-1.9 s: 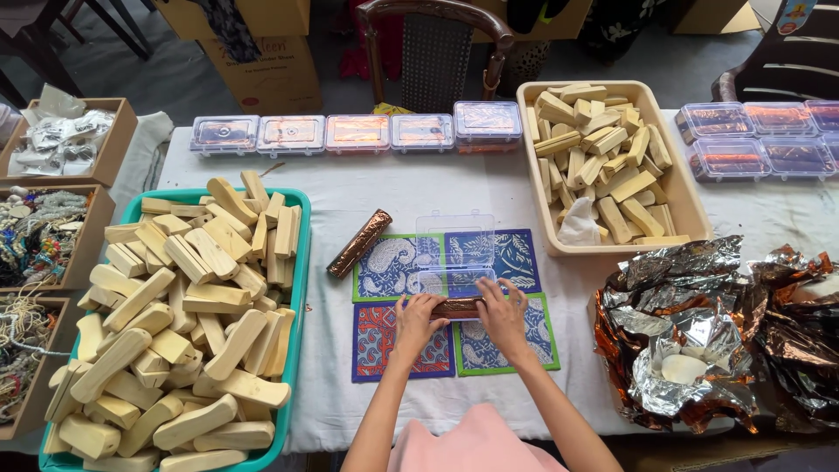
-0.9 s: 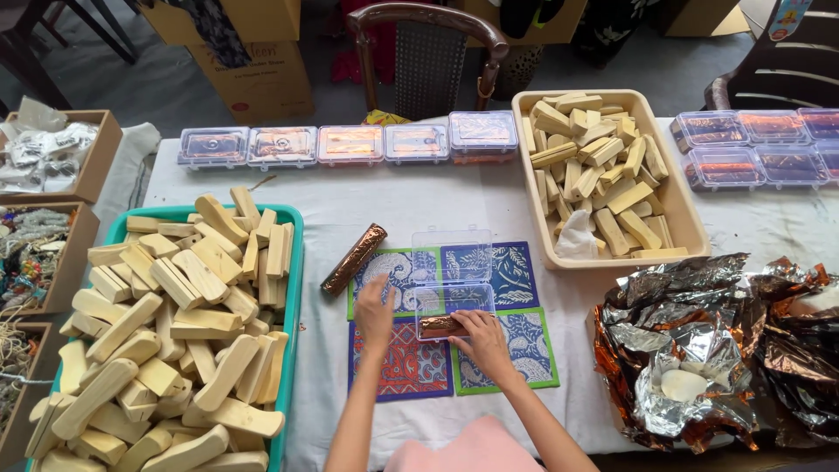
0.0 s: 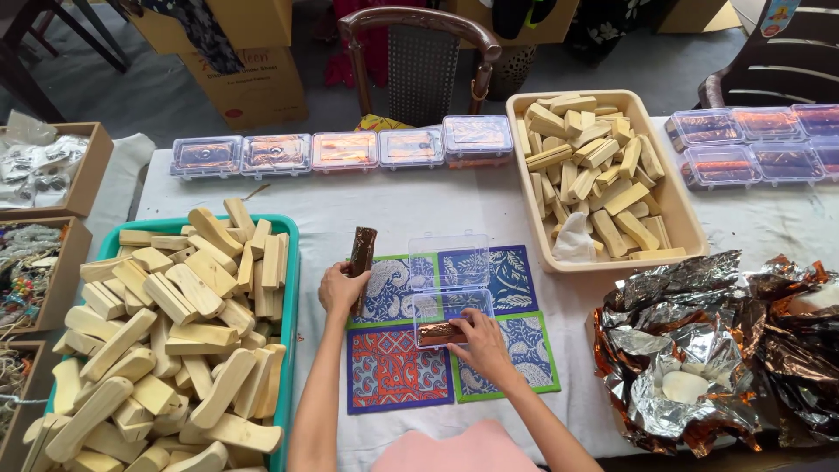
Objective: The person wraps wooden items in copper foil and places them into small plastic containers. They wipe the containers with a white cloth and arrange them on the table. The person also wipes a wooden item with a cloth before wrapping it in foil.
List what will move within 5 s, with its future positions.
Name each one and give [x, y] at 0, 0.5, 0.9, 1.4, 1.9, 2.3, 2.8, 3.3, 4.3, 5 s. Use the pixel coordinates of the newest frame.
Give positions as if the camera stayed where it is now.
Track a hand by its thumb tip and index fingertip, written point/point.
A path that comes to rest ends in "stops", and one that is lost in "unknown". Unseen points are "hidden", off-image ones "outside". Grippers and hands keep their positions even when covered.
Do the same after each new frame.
copper foil-wrapped wooden piece: [359, 267] [428, 310] [440, 322] [460, 300] [452, 311] stops
left hand: [369, 275]/[349, 267] [425, 313]/[428, 305] [444, 323]/[440, 313] [420, 315]/[412, 305] [439, 346]/[437, 328] [440, 346]/[428, 324] [441, 346]/[434, 326] [430, 320]/[430, 310] [427, 322]/[431, 303] [422, 318]/[421, 304]
right hand: [450, 347]/[453, 321] [452, 314]/[446, 300] [447, 334]/[444, 315] [467, 325]/[470, 298] [470, 327]/[464, 300] [464, 317]/[459, 300] [461, 313]/[455, 300] [458, 311]/[454, 300] [480, 320]/[471, 295] [481, 315]/[479, 298]

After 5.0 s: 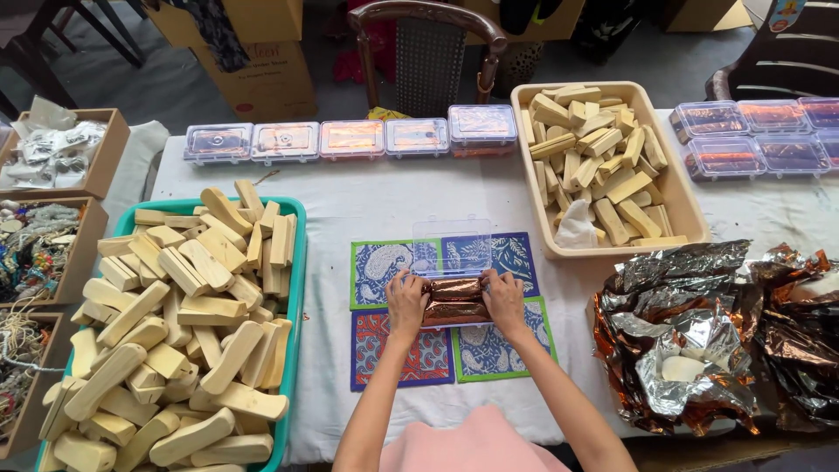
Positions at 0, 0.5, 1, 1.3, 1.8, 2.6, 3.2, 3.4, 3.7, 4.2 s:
left hand: [427, 294]/[426, 280] [423, 286]/[419, 283] [429, 310]/[426, 305] [427, 311]/[422, 308] [422, 320]/[418, 311] [426, 311]/[415, 298] [447, 337]/[438, 304] stops
right hand: [484, 292]/[483, 275] [494, 271]/[509, 247] [495, 263]/[493, 254] [496, 271]/[494, 273] [486, 299]/[489, 284] [485, 299]/[489, 276] [466, 334]/[476, 289] stops

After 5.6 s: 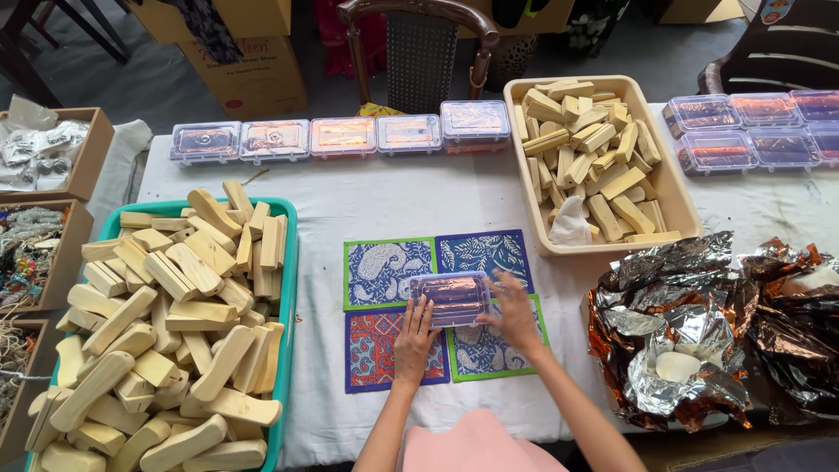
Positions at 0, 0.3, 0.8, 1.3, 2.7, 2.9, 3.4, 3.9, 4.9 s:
white cloth: [569, 224] [567, 222] [567, 219] [563, 220] [466, 296] [471, 304] [477, 308] [466, 302] [454, 286]
left hand: [441, 332]/[432, 301] [440, 331]/[433, 299] [440, 331]/[433, 299] [439, 331]/[431, 300] [441, 329]/[424, 303] [464, 328]/[450, 301] [468, 328]/[462, 306] [450, 301]/[450, 299] [417, 309]/[410, 294]
right hand: [477, 316]/[487, 275] [548, 235]/[576, 213] [547, 240]/[569, 215] [547, 240]/[581, 207] [480, 295]/[491, 274] [478, 302]/[487, 281] [496, 292]/[493, 285] [498, 296]/[499, 284] [429, 295]/[432, 264]

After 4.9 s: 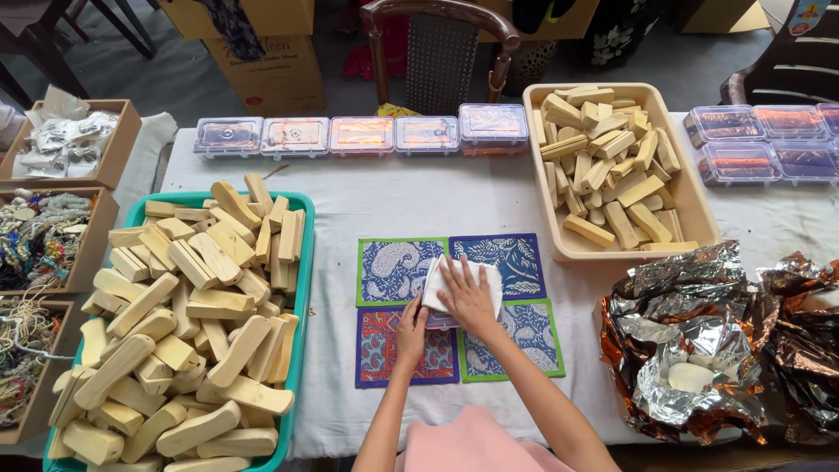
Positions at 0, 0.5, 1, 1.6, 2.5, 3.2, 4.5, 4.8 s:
clear plastic container with hinged lid: [459, 302] [457, 301] [457, 302] [460, 303] [467, 318] [466, 324] [466, 306] [467, 306]
white cloth: [463, 286] [482, 294] [463, 315] [457, 309] [453, 306] [497, 309] [482, 298] [483, 313]
left hand: [425, 306]/[419, 292] [423, 306]/[417, 291] [419, 308]/[415, 292] [421, 309]/[416, 294] [436, 335]/[425, 315] [442, 341]/[426, 309] [431, 313]/[427, 301] [430, 313]/[428, 301]
right hand: [437, 293]/[442, 263] [467, 303]/[463, 277] [443, 328]/[443, 296] [435, 322]/[438, 291] [421, 308]/[428, 291] [462, 319]/[469, 291] [454, 303]/[458, 274] [467, 321]/[470, 290]

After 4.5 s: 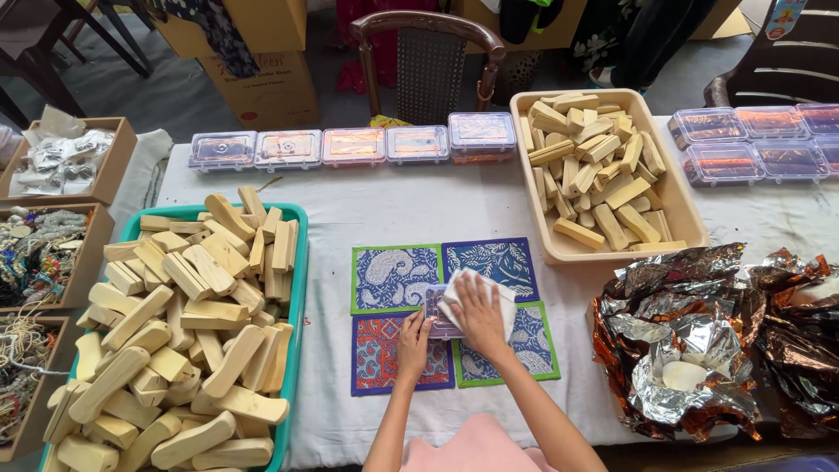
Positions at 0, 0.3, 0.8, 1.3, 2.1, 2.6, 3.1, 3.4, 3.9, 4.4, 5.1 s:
clear plastic container with hinged lid: [463, 311] [464, 311] [464, 311] [465, 312] [464, 329] stops
white cloth: [478, 303] [479, 317] [459, 313] [488, 313] [502, 318] [456, 337] [483, 311] [502, 328] [559, 268] [558, 252] [556, 256]
left hand: [428, 319]/[424, 307] [428, 319]/[425, 307] [418, 318]/[421, 314] [438, 326]/[429, 310] [434, 331]/[424, 317] [415, 326]/[426, 319] [443, 335]/[430, 317] [444, 338]/[428, 312] [441, 335]/[426, 313] [441, 334]/[425, 313] [435, 328]/[426, 312]
right hand: [451, 308]/[454, 279] [464, 326]/[466, 295] [430, 323]/[433, 291] [478, 317]/[482, 289] [502, 293]/[496, 300] [431, 354]/[431, 321] [474, 314]/[487, 285] [498, 310]/[500, 300] [559, 273]/[567, 260] [526, 272]/[529, 264] [495, 319]/[499, 302]

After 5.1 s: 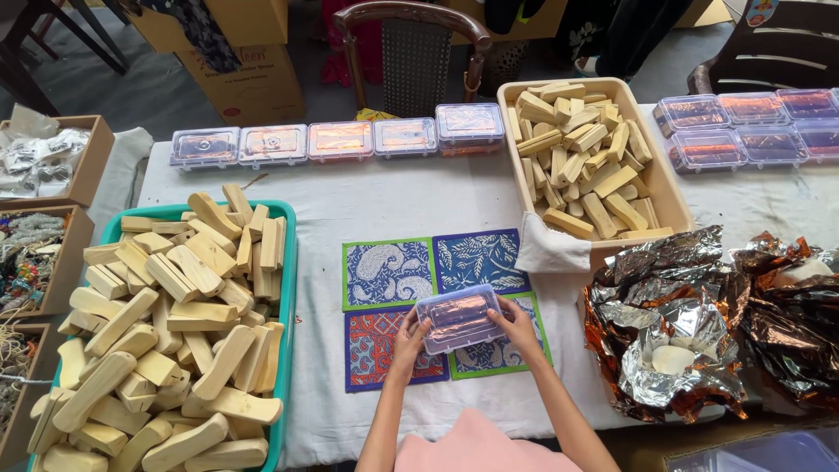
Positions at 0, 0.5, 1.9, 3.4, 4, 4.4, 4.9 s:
clear plastic container with hinged lid: [460, 319] [457, 326] [382, 154] [403, 123] stops
white cloth: [549, 248] [549, 248] [549, 248] [549, 248] [549, 248] [516, 272] [467, 312]
left hand: [430, 321]/[420, 305] [426, 329]/[413, 315] [355, 169]/[348, 168] [474, 341]/[458, 307] [474, 353]/[467, 327] [465, 339]/[459, 320] [453, 331]/[443, 319]
right hand: [489, 310]/[493, 292] [491, 308]/[492, 303] [490, 310]/[495, 293] [489, 298]/[494, 280] [520, 282]/[525, 268] [519, 304]/[497, 296] [471, 354]/[458, 348]

